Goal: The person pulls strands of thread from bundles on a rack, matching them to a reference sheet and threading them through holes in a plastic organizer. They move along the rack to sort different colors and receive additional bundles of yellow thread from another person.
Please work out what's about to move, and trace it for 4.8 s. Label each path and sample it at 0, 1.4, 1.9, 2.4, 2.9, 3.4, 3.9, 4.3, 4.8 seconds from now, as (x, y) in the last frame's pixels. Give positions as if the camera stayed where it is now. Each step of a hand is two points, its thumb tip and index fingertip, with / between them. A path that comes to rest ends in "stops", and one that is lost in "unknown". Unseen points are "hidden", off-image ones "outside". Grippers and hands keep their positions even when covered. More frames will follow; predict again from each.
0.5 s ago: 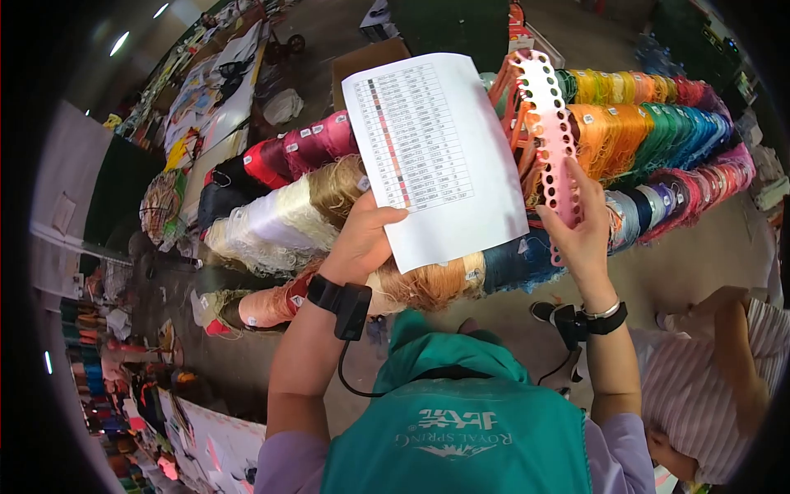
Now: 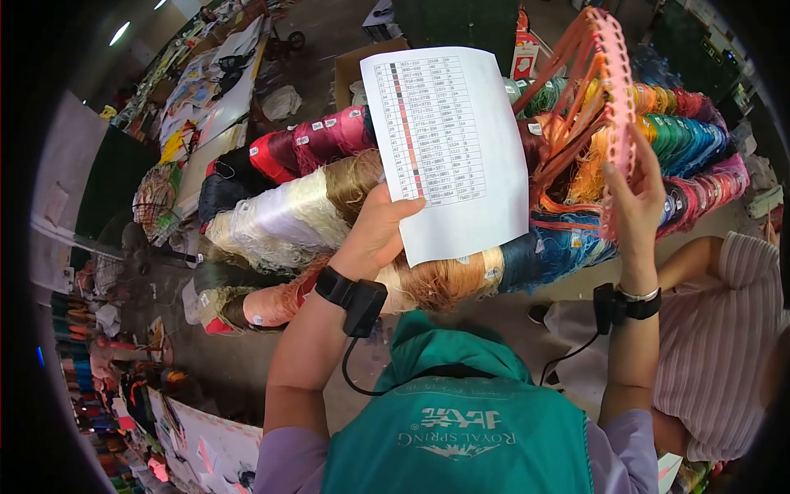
white printed reference sheet: (447, 154) (408, 158) (376, 170) (364, 191) (364, 167) stops
pink plastic thread organizer with threads: (616, 123) (527, 127) (459, 114) (431, 179) (429, 149) stops
left hand: (426, 200)/(430, 170) (383, 205)/(392, 177) (356, 217)/(361, 187) (345, 216)/(354, 194) (290, 196)/(291, 185) (568, 119)/(570, 118) (624, 124)/(626, 116) (617, 137)/(626, 120) (618, 139)/(627, 120)
right hand: (609, 161)/(631, 126) (547, 157)/(544, 125) (481, 151)/(472, 110) (459, 199)/(460, 180) (618, 171)/(616, 175) (625, 149)/(624, 150) (626, 146)/(625, 147) (638, 151)/(638, 153) (634, 149)/(632, 149)

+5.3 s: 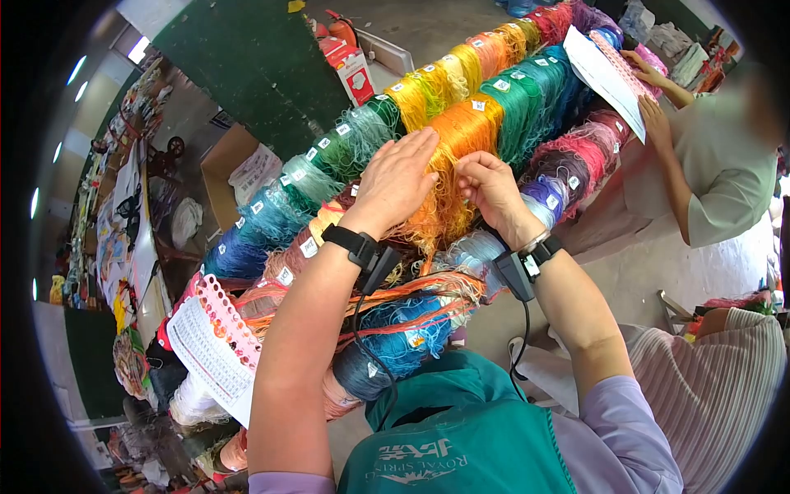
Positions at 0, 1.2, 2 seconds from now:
right hand: (460, 165)/(460, 163) (477, 171)/(476, 174) (518, 390)/(520, 394)

